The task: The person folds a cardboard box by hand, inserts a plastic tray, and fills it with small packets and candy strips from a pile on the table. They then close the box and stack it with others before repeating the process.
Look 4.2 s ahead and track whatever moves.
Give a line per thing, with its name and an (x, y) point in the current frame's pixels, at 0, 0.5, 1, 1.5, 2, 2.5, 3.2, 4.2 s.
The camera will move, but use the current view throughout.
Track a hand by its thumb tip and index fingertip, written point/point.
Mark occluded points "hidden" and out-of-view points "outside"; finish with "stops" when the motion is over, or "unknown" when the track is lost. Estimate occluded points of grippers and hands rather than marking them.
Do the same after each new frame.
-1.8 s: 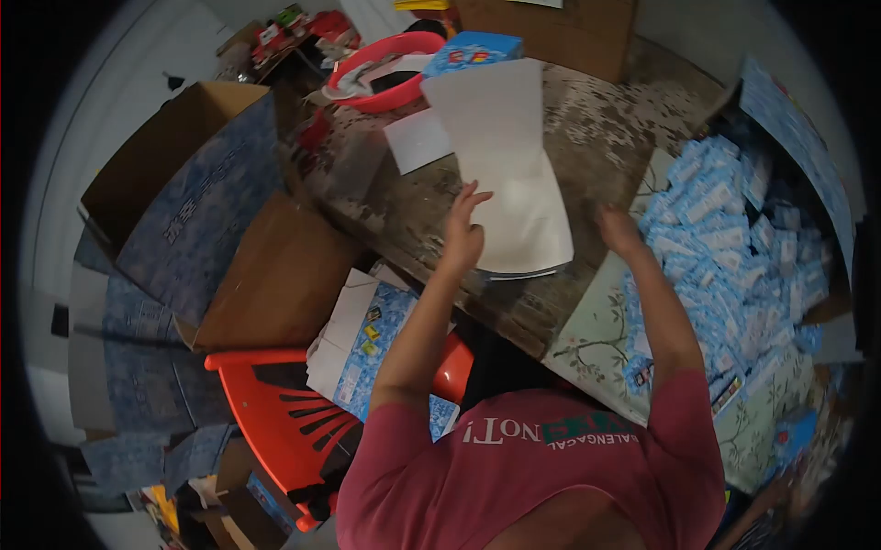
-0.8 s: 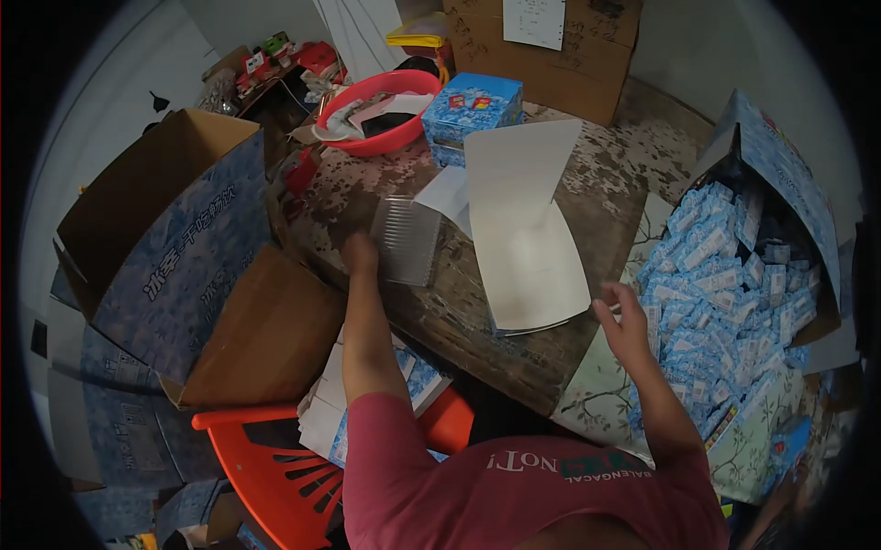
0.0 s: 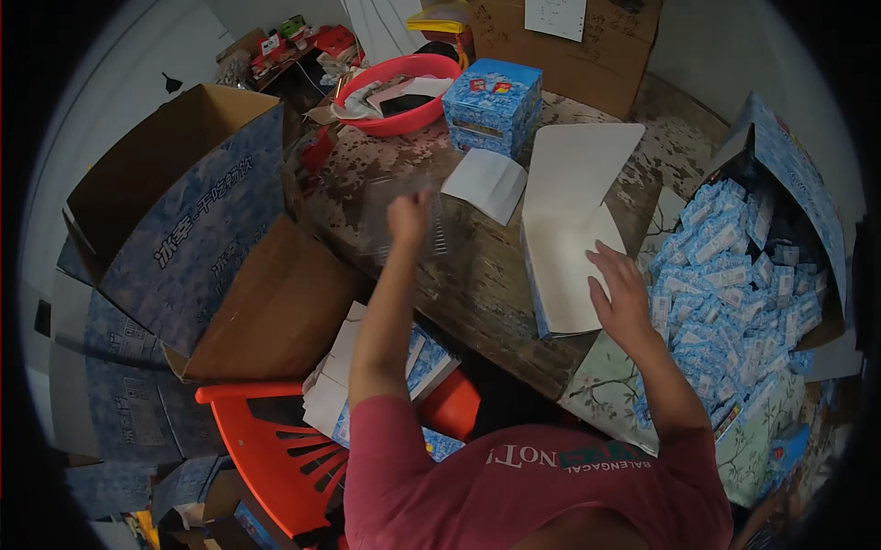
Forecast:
blue display box with white interior and hinged lid: (571, 261) (577, 255) (615, 253) (615, 253) (582, 257) (579, 256) (577, 270) (577, 271)
white glossy sticker sheet: (485, 184) (478, 163) (542, 302) (582, 313) (411, 130) (417, 75) (432, 85) (432, 85)
stack of clear ribbed plastic trays: (406, 220) (419, 215) (419, 215) (419, 215) (419, 215) (419, 215) (388, 188) (499, 287)
left hand: (426, 190)/(414, 199) (477, 208)/(474, 202) (457, 286)/(482, 272) (497, 314)/(513, 284) (382, 140)/(385, 118) (408, 117)/(402, 100) (352, 206)/(341, 204) (466, 309)/(470, 304)
right hand: (596, 283)/(592, 255) (595, 313)/(590, 300) (623, 290)/(626, 259) (625, 316)/(616, 310) (643, 319)/(640, 311) (659, 311)/(656, 307) (640, 322)/(640, 311) (691, 240)/(698, 243)

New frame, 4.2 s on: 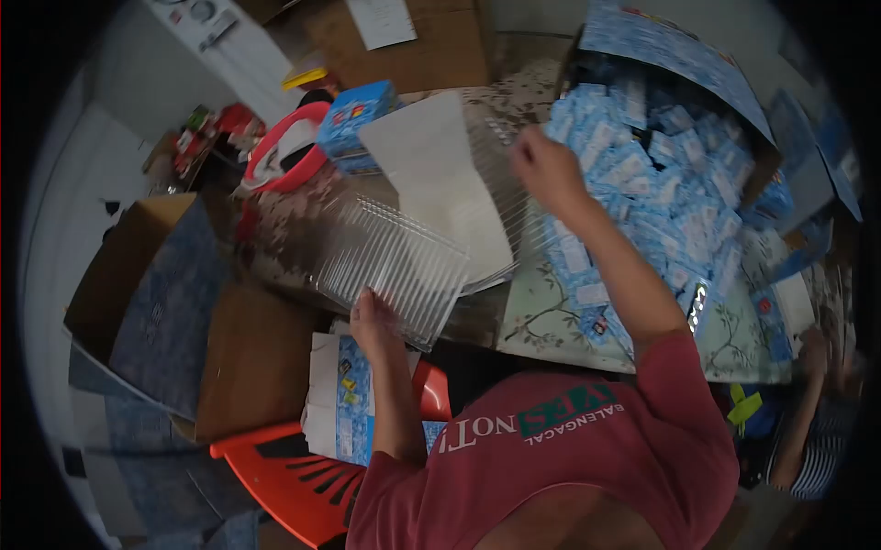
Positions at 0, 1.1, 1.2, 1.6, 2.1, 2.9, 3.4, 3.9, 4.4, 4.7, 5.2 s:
stack of clear ribbed plastic trays: (392, 268) (322, 240) stops
clear ribbed plastic tray: (502, 186) hidden hidden hidden hidden hidden hidden hidden hidden hidden (446, 223)
bunch of blue candy packets: hidden hidden hidden (567, 246) (503, 310) (517, 288) (552, 311) (559, 293) (526, 253) (511, 252) (515, 275)
left hand: (362, 293)/(367, 289) (601, 317)/(604, 277) (610, 314)/(616, 275) (569, 261)/(569, 236) (495, 320)/(492, 313) (531, 320)/(504, 280) (529, 320)/(524, 303) (530, 298)/(524, 288) (526, 287)/(505, 266) (519, 288)/(486, 255) (501, 295)/(475, 255)
right hand: (514, 151)/(524, 149) (649, 326)/(670, 294) (634, 345)/(661, 310) (624, 303)/(642, 265) (611, 240)/(612, 217) (537, 264)/(537, 268) (592, 247)/(583, 229) (637, 331)/(656, 290) (596, 276)/(605, 267) (529, 282)/(531, 276) (521, 242)/(516, 230)

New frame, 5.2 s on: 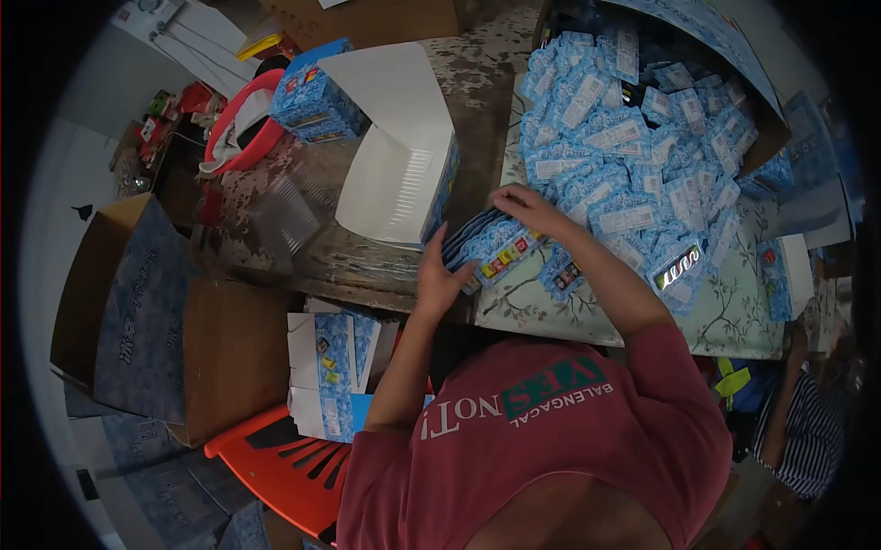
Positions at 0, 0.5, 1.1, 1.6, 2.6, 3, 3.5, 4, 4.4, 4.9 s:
blue display box with white interior and hinged lid: (399, 179) (399, 179) (400, 180) (429, 175) (394, 201) stops
clear ribbed plastic tray: (409, 192) (409, 192) (414, 187) (430, 164) hidden hidden hidden hidden hidden hidden
bunch of blue candy packets: (491, 247) (505, 265) (496, 223) (423, 208) (402, 234) stops
bunch of blue candy packets: hidden hidden hidden hidden hidden hidden (570, 223) (530, 221) (517, 220) (526, 252)
left hand: (477, 268)/(446, 225) (506, 283)/(459, 226) (344, 209)/(329, 198) (382, 226)/(377, 215) (541, 206)/(520, 161) (590, 219)/(573, 198) (565, 211)/(551, 197) (537, 248)/(521, 223) (518, 257)/(506, 229) (515, 270)/(492, 214)
right hand: (497, 208)/(491, 194) (536, 288)/(514, 238) (513, 257)/(519, 202) (453, 226)/(439, 176) (627, 239)/(643, 215) (607, 236)/(632, 214) (579, 229)/(600, 205) (550, 210)/(537, 203) (530, 224)/(530, 197) (550, 254)/(552, 227)

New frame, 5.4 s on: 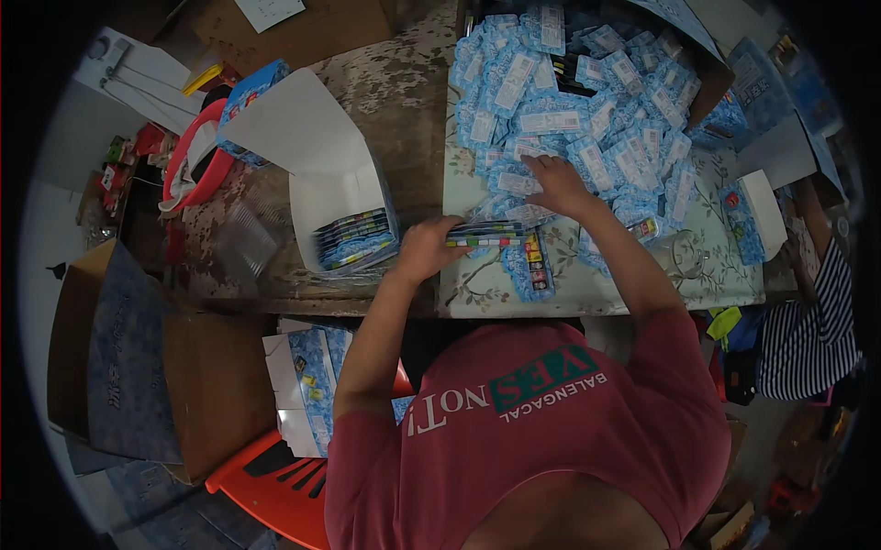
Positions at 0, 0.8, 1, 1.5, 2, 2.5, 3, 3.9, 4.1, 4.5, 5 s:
bunch of blue candy packets: (485, 234) (459, 230) (468, 239) (447, 245) (420, 257) (422, 256) (424, 255) (434, 231) (433, 227) (444, 222) (423, 242)
clear glass mug: (676, 253) (676, 253) (677, 262) (482, 211) (195, 214) (200, 222) hidden hidden hidden hidden hidden
left hand: (469, 252)/(458, 224) (451, 254)/(437, 229) (455, 261)/(442, 238) (433, 275)/(419, 241) (411, 272)/(402, 233) (412, 266)/(405, 227) (416, 276)/(412, 235) (435, 261)/(405, 237) (443, 256)/(408, 237) (451, 249)/(414, 231) (428, 264)/(401, 251)
right hand: (528, 188)/(527, 161) (722, 229)/(721, 225) (700, 256)/(703, 245) (492, 126)/(509, 167) (179, 195)/(189, 205) (191, 205)/(199, 212) (170, 295)/(165, 284) (506, 248)/(518, 223) (506, 257)/(519, 250) (488, 266)/(493, 241) (509, 188)/(516, 161)

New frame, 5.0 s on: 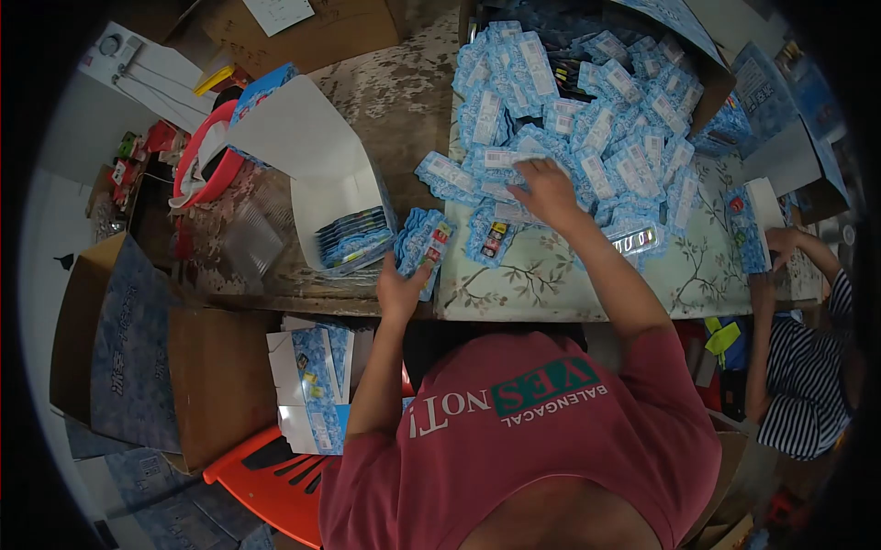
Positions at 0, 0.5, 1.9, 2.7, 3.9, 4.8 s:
bunch of blue candy packets: (424, 245) (426, 240) (346, 208) stops
bunch of blue candy packets: hidden hidden hidden (514, 66) (462, 182) (461, 225)
left hand: (428, 266)/(402, 253) (431, 263)/(400, 247) (348, 234)/(331, 227) (400, 188)/(384, 164) (465, 215)/(444, 190) (457, 244)/(460, 244)
right hand: (509, 193)/(516, 167) (503, 180)/(513, 164) (333, 221)/(338, 193) (483, 95)/(506, 59) (481, 204)/(484, 176) (498, 270)/(502, 220)

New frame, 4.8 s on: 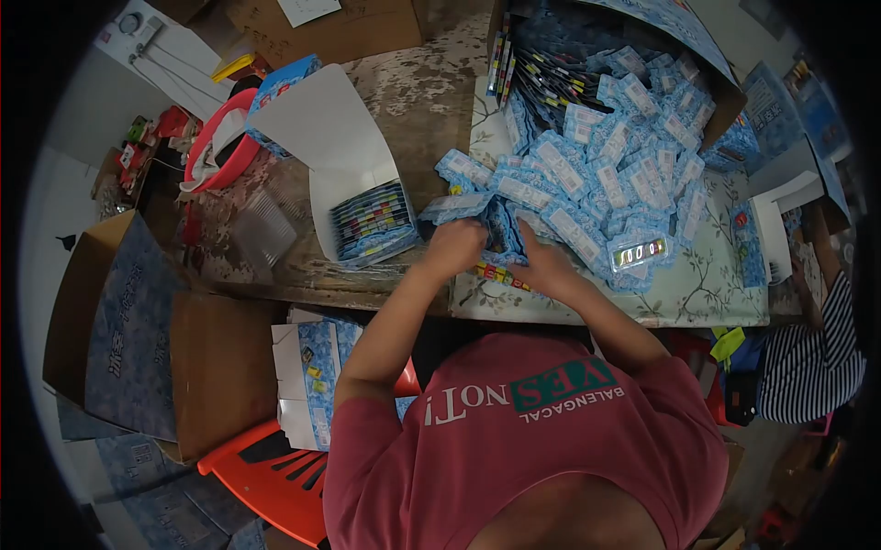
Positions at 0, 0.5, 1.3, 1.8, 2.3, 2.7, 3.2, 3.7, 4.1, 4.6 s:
blue display box with white interior and hinged lid: (361, 202) (361, 202) (361, 202) (361, 202) (361, 202) (361, 202) (348, 197) (347, 194) (387, 203) (390, 207)
bunch of blue candy packets: (374, 236) (374, 236) (374, 236) (374, 236) (374, 236) (374, 236) (374, 236) (355, 225) (394, 244) (407, 243)
bunch of blue candy packets: (368, 208) (368, 208) (368, 208) (368, 208) (368, 208) (368, 208) (368, 208) (352, 205) (392, 213) (401, 212)
bunch of blue candy packets: (482, 224) (486, 226) (468, 236) (473, 232) (483, 236) (490, 241) (303, 156) (329, 179) (371, 180) (373, 186)
left hand: (476, 243)/(479, 243) (450, 229)/(462, 204) (449, 245)/(438, 210) (462, 249)/(432, 201) (459, 195)/(448, 193) (454, 216)/(465, 208) (320, 240)/(306, 230) (306, 218)/(307, 221) (341, 232)/(338, 246) (385, 214)/(367, 199)
right hand: (516, 270)/(522, 221) (564, 223)/(567, 215) (447, 223)/(472, 198) (476, 263)/(476, 217) (501, 261)/(499, 220) (510, 268)/(508, 224) (332, 172)/(315, 131) (371, 168)/(390, 163) (419, 176)/(434, 181) (387, 161)/(390, 156)

